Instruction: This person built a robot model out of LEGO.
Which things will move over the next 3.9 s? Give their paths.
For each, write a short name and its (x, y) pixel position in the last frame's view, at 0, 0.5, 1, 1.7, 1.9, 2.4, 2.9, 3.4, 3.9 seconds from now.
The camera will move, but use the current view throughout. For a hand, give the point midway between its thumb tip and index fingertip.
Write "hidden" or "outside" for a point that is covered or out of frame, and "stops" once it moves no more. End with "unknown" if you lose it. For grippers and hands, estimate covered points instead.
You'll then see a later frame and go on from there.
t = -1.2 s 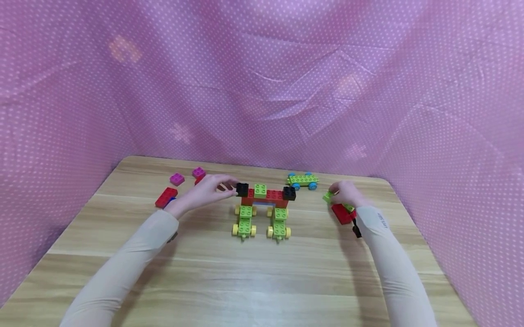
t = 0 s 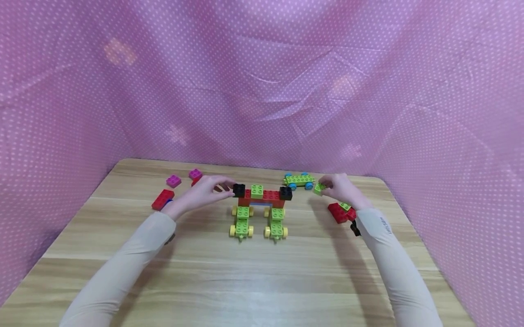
small lime green square brick: (318, 189) (306, 176) (289, 176) (273, 185) (271, 187) stops
right hand: (315, 188) (301, 179) (285, 178) (268, 186) (266, 188) (264, 189) stops

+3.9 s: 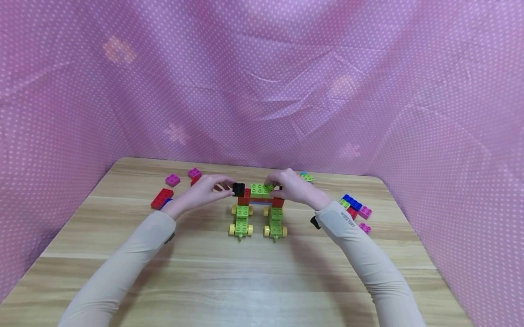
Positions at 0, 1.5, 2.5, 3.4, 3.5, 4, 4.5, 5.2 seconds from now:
left hand: (231, 189) (231, 188) (231, 188) (231, 188) (231, 188) (231, 188) (231, 189) (211, 189)

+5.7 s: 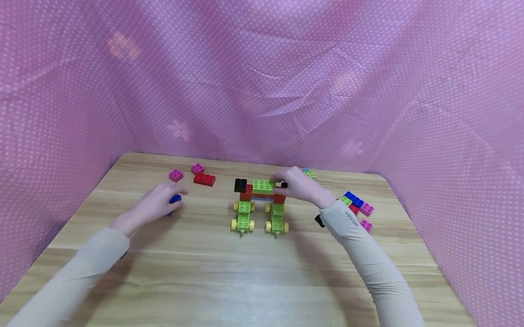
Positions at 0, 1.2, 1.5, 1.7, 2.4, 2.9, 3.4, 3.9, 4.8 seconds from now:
blue rectangular brick: (173, 203) (186, 209) (189, 208) (189, 208) (194, 209) (194, 205) (191, 186) (213, 171) (257, 178)
left hand: (182, 197) (186, 205) (187, 206) (186, 208) (184, 209) (184, 203) (181, 184) (202, 171) (244, 175)

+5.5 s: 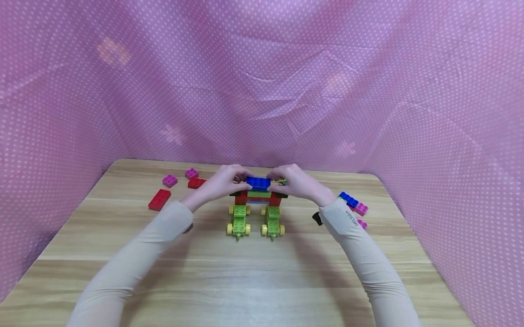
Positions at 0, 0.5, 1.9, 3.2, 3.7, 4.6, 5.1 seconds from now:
right hand: (263, 185) (264, 184) (264, 186) (265, 187) (265, 187) (264, 186) (281, 178)

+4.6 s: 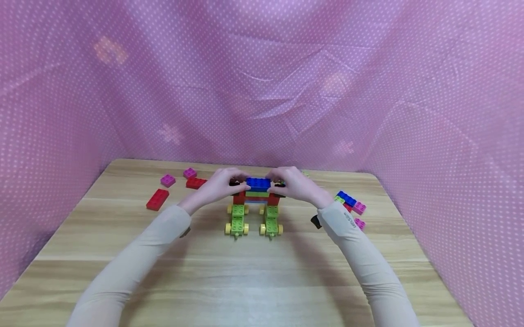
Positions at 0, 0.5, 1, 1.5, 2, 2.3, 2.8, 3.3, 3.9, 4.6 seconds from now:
blue rectangular brick: (346, 198) (346, 198) (346, 198) (346, 198) (344, 196) (340, 192) (340, 191) (342, 191) (336, 180) (315, 174)
right hand: (263, 185) (279, 178) (314, 179) (337, 191) (339, 193) (338, 189) (341, 193) (343, 194) (335, 183) (314, 177)

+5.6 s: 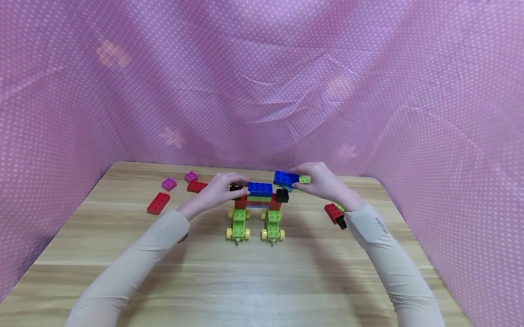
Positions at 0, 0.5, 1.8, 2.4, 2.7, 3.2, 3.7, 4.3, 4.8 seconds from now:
blue rectangular brick: (287, 179) (274, 180) (261, 183) stops
right hand: (286, 180) (274, 181) (262, 183) stops

